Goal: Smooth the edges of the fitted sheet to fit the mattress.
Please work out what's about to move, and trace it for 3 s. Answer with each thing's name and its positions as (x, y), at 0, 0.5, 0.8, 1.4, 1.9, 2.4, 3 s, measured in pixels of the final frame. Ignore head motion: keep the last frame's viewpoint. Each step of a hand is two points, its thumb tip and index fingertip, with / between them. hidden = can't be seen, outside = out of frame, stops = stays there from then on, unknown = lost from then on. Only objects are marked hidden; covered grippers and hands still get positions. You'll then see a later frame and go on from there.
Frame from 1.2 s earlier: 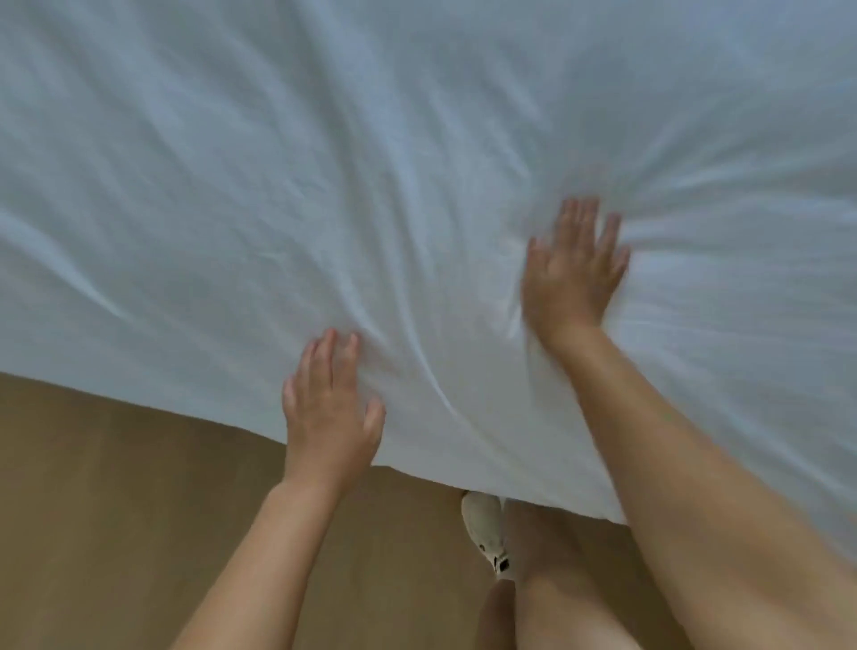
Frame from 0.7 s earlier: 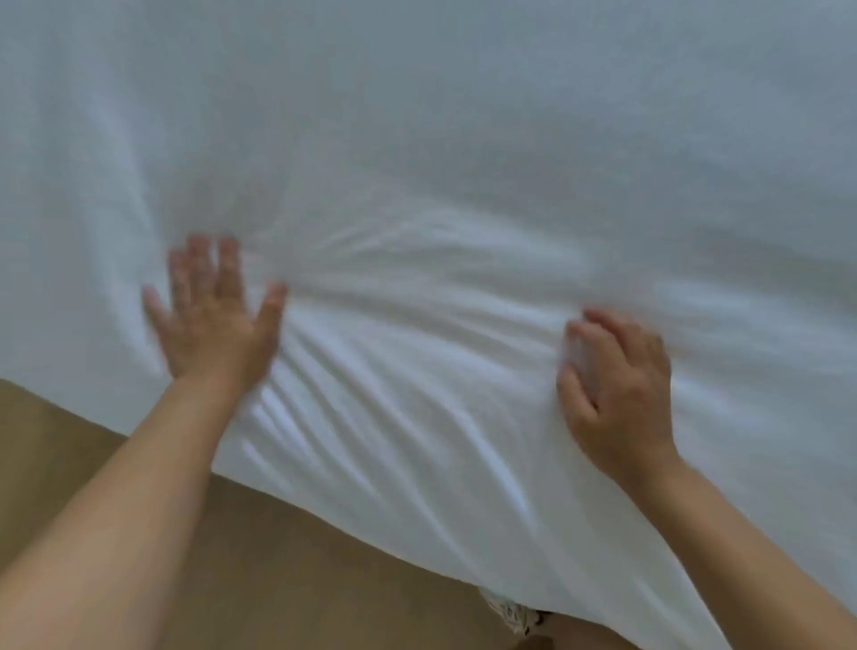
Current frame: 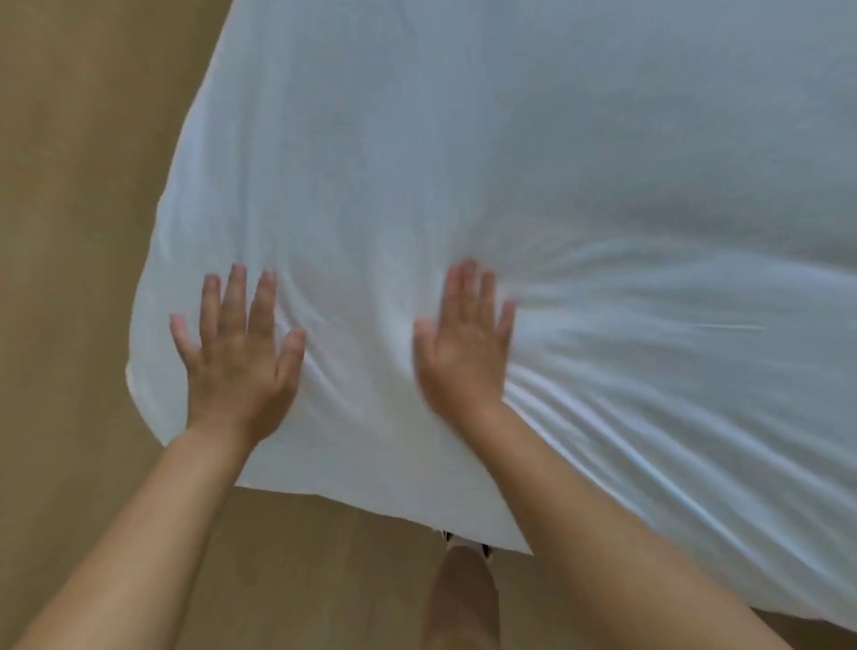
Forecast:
white fitted sheet: (509, 268) (452, 196) (449, 116) (462, 33) (528, 13) outside outside
left hand: (303, 328)/(272, 273) (238, 202)/(242, 164) (283, 152)/(297, 100) (188, 34)/outside outside outside outside
right hand: (426, 318)/(461, 261) (241, 286)/(251, 242) (455, 115)/(515, 106) (297, 167)/(351, 151) (278, 162)/(336, 157) outside outside

